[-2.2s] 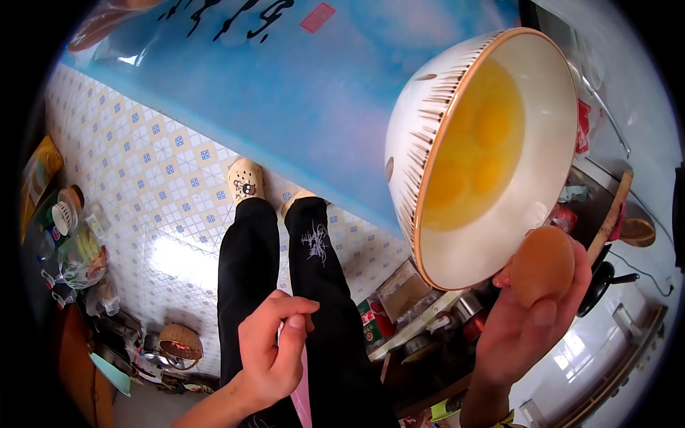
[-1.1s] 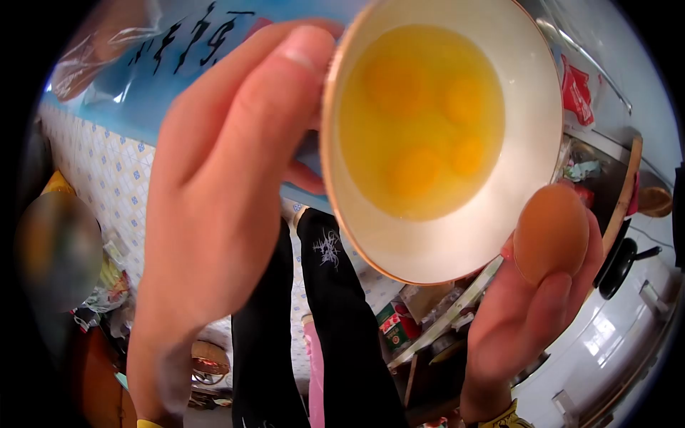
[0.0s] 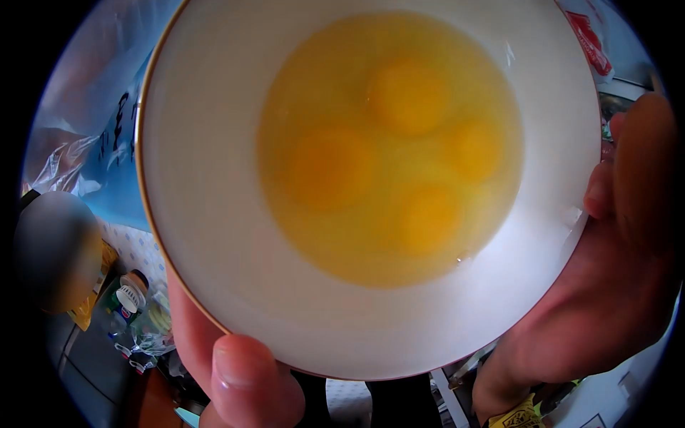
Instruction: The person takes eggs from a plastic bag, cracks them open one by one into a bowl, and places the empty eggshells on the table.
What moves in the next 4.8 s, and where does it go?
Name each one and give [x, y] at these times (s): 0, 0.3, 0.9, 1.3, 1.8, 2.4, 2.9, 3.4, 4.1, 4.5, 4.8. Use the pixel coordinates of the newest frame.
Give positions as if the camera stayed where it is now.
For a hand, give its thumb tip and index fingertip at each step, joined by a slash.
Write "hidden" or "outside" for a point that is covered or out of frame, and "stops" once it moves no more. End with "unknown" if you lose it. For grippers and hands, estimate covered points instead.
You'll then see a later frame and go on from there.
white ceramic bowl with brown rim: [369, 166] [361, 175] [337, 216] [322, 230] [335, 230] [345, 224] [375, 272] [385, 274] [405, 203] [411, 174] [424, 159]
brown egg: [645, 171] [646, 173] [646, 172] [649, 174] [652, 176] [651, 174] [641, 143] [640, 149] [625, 133] [627, 156] [631, 167]
left hand: [145, 321]/[187, 237] [135, 317]/[179, 225] [151, 317]/[185, 213] [146, 310]/[185, 212] [136, 291]/[175, 194] [179, 344]/[211, 166] [188, 305]/[237, 188] [197, 332]/[255, 185] [169, 146]/[203, 119] [209, 94]/[202, 114] [205, 107]/[202, 125]
right hand: [676, 236]/[628, 114] [677, 236]/[626, 110] [673, 255]/[620, 123] unknown

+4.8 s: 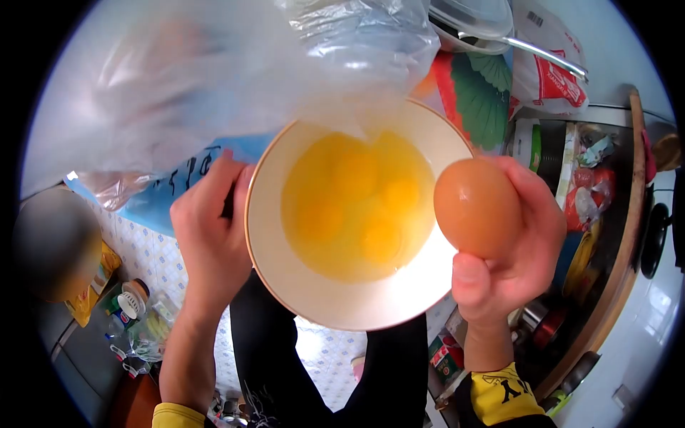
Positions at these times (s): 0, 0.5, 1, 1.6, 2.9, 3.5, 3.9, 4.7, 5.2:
white ceramic bowl with brown rim: [361, 212] [359, 209] [359, 230] [372, 236] stops
brown egg: [477, 209] [507, 228] [498, 240] [448, 295] [374, 240] [364, 244] [368, 239] stops
left hand: [249, 172]/[245, 181] [260, 188]/[251, 184] [241, 179]/[239, 182] [385, 329]/[443, 315] [345, 259]/[348, 206] [342, 258]/[344, 204] [342, 256]/[349, 204] [337, 258]/[350, 205] [334, 261]/[352, 204]
right hand: [448, 277]/[514, 156] [469, 320]/[554, 175] [472, 295]/[558, 191] [445, 342]/[494, 208] [400, 261]/[416, 213] [398, 268]/[396, 219] [404, 265]/[398, 207] [410, 264]/[390, 204] [413, 262]/[394, 194]

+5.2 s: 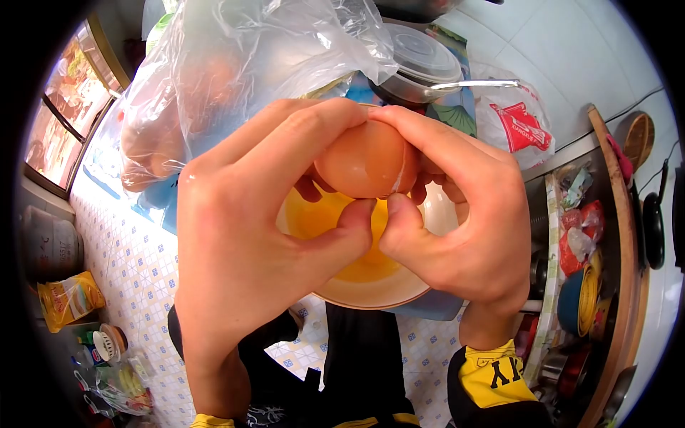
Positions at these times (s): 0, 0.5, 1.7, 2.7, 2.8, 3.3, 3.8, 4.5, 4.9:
brown egg: [365, 158] [365, 160] [387, 143] [375, 147] [374, 147] [367, 141] [342, 131] stops
small eggshell fragment: hidden hidden [370, 202] [370, 202] [370, 202] [370, 202] [370, 202] [468, 134] [445, 153]
left hand: [337, 203]/[354, 112] [335, 201]/[355, 114] [378, 180]/[371, 110] [384, 166]/[347, 106] [383, 164]/[347, 109] [371, 151]/[340, 99] [329, 152]/[305, 94] [341, 151]/[309, 87] [356, 150]/[307, 94]
right hand: [407, 202]/[379, 115] [411, 203]/[377, 118] [438, 173]/[387, 121] [501, 157]/[469, 139] [491, 160]/[472, 153] [461, 147]/[456, 140] [394, 199]/[391, 177] [480, 151]/[479, 135] [454, 146]/[450, 141]

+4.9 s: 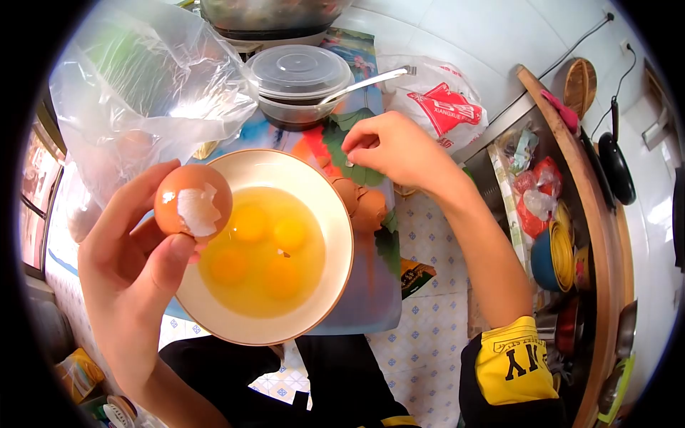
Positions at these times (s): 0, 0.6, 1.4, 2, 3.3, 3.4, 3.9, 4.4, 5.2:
small eggshell fragment: [284, 254] [284, 254] [282, 249] [354, 197] [351, 156] [350, 158] hidden hidden hidden
left hand: [184, 228]/[173, 169] [180, 224]/[169, 167] [192, 220]/[169, 163] [191, 216]/[170, 160] [193, 229]/[179, 162] [195, 231]/[177, 163] [190, 225]/[176, 163] [199, 240]/[178, 165] [211, 250]/[178, 169]
right hand: [354, 155]/[351, 150] [309, 206]/[297, 191] [290, 239]/[277, 232] [368, 190]/[361, 181] [359, 155]/[356, 149] [358, 158]/[358, 153] [369, 155]/[368, 153] [282, 213]/[286, 184] [266, 212]/[259, 194]

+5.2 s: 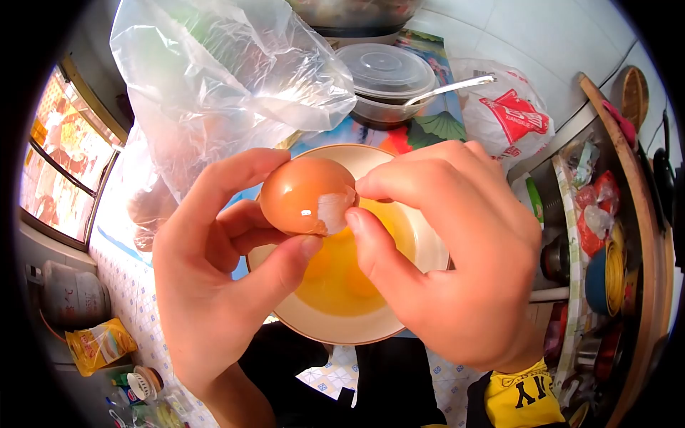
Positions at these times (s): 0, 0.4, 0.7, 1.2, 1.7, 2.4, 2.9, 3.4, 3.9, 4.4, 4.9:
brown egg: [308, 197] [309, 197] [309, 196] [310, 195] [306, 195] [484, 97] [454, 118] [452, 107] [330, 230] [327, 230] [304, 231]
left hand: [318, 244]/[275, 156] [321, 243]/[282, 159] [323, 239]/[283, 162] [326, 233]/[285, 163] [331, 221]/[272, 163] [491, 123]/[460, 70] [457, 139]/[448, 100] [461, 141]/[444, 87] [360, 282]/[286, 173] [336, 285]/[298, 185] [306, 278]/[285, 181]
right hand: [376, 209]/[379, 190] [392, 203]/[385, 192] [384, 213]/[380, 194] [384, 205]/[378, 192] [370, 222]/[353, 188] [523, 128]/[514, 114] [481, 137]/[470, 130] [487, 149]/[484, 141] [397, 240]/[405, 203] [394, 221]/[389, 200] [436, 183]/[436, 174]

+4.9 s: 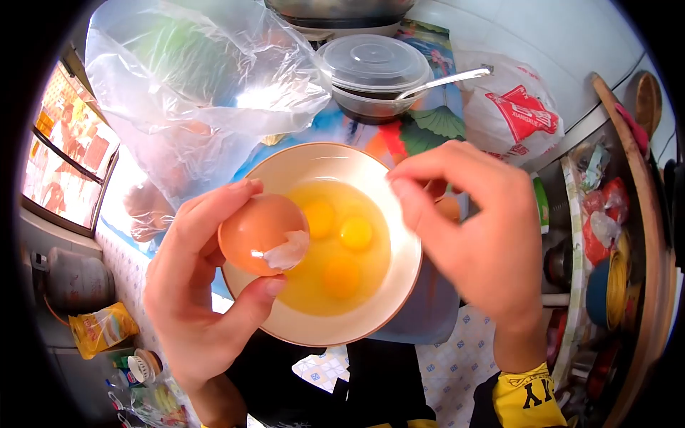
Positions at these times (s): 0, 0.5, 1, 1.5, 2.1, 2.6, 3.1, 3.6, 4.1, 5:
brown egg: [264, 234] [271, 228] [270, 236] [271, 233] [268, 231] [271, 231] [276, 233] [274, 236] [280, 230] [267, 230]
left hand: [270, 278]/[243, 187] [277, 273]/[256, 177] [277, 282]/[245, 191] [276, 281]/[247, 189] [277, 273]/[245, 187] [274, 271]/[251, 186] [266, 277]/[258, 188] [257, 270]/[273, 199] [247, 250]/[298, 204] [236, 260]/[284, 205]
right hand: [407, 187]/[408, 178] [446, 153]/[445, 146] [344, 239]/[336, 231] [351, 239]/[336, 235] [351, 233]/[328, 231] [354, 223]/[343, 215] [366, 223]/[357, 216] [360, 233]/[354, 228] [354, 242]/[355, 235] [361, 225]/[372, 224]

